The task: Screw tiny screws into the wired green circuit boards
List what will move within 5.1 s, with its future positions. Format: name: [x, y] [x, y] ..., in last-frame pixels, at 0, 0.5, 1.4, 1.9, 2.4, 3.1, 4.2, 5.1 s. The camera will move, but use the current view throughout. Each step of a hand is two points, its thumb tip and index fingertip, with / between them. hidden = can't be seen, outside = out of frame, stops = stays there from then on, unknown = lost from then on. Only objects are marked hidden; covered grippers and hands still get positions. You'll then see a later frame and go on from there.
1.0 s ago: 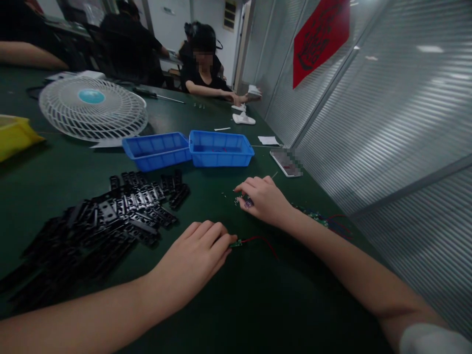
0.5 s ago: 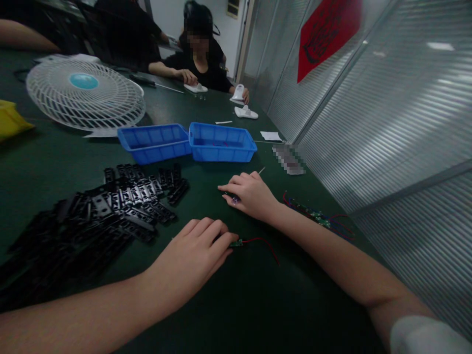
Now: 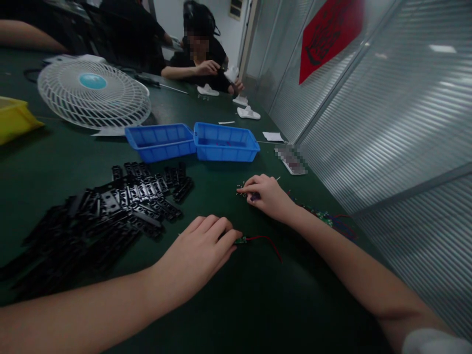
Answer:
small screwdriver with translucent purple handle: [255, 196] [254, 201] [254, 206] [252, 202] [251, 201] [261, 234] [263, 250] [261, 246]
tiny silver screw: hidden hidden hidden hidden hidden [238, 212] [234, 231] hidden
left hand: [230, 246]/[237, 239] [231, 245]/[238, 238] [231, 245]/[237, 238] [232, 245]/[238, 238] [232, 243]/[235, 236] [232, 235]/[229, 218] [228, 235]/[227, 220] [232, 246]/[234, 230]
right hand: [248, 196]/[237, 192] [246, 197]/[240, 193] [242, 201]/[235, 197] [244, 197]/[241, 193] [246, 190]/[242, 187] [250, 218]/[240, 213] [242, 239]/[241, 232] [248, 235]/[244, 232]

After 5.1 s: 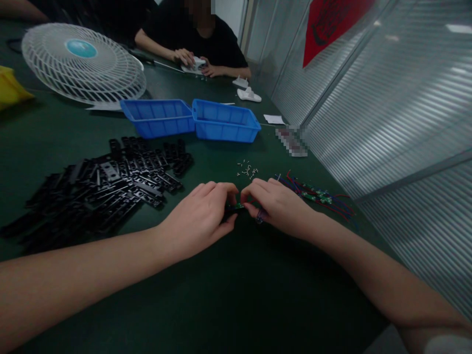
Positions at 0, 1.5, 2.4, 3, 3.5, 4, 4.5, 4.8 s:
small screwdriver with translucent purple handle: [262, 214] [262, 222] [283, 171] [266, 184] [264, 177] [264, 176] [260, 169] [266, 177]
right hand: [248, 205]/[245, 202] [242, 228]/[243, 214] [301, 139]/[286, 180] [271, 163]/[265, 192] [267, 173]/[265, 168] [273, 174]/[247, 160] [280, 165]/[269, 155] [279, 169]/[279, 162]

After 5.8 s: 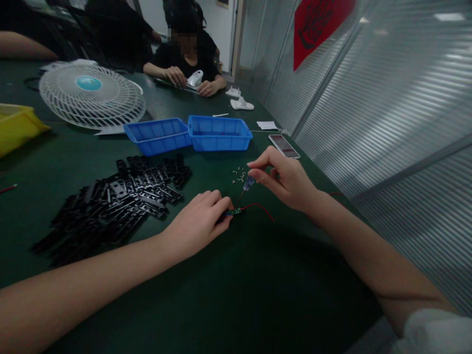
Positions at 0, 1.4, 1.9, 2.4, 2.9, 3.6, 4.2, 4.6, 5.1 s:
small screwdriver with translucent purple handle: [249, 182] [257, 181] [258, 183] [260, 188] [248, 180] [259, 193] [252, 183] [254, 181] [258, 182]
right hand: [253, 175]/[252, 170] [261, 178]/[249, 166] [264, 174]/[263, 174] [263, 178]/[250, 177] [259, 176]/[248, 171] [256, 175]/[273, 190] [262, 176]/[257, 169] [265, 175]/[261, 169] [263, 171]/[253, 179]

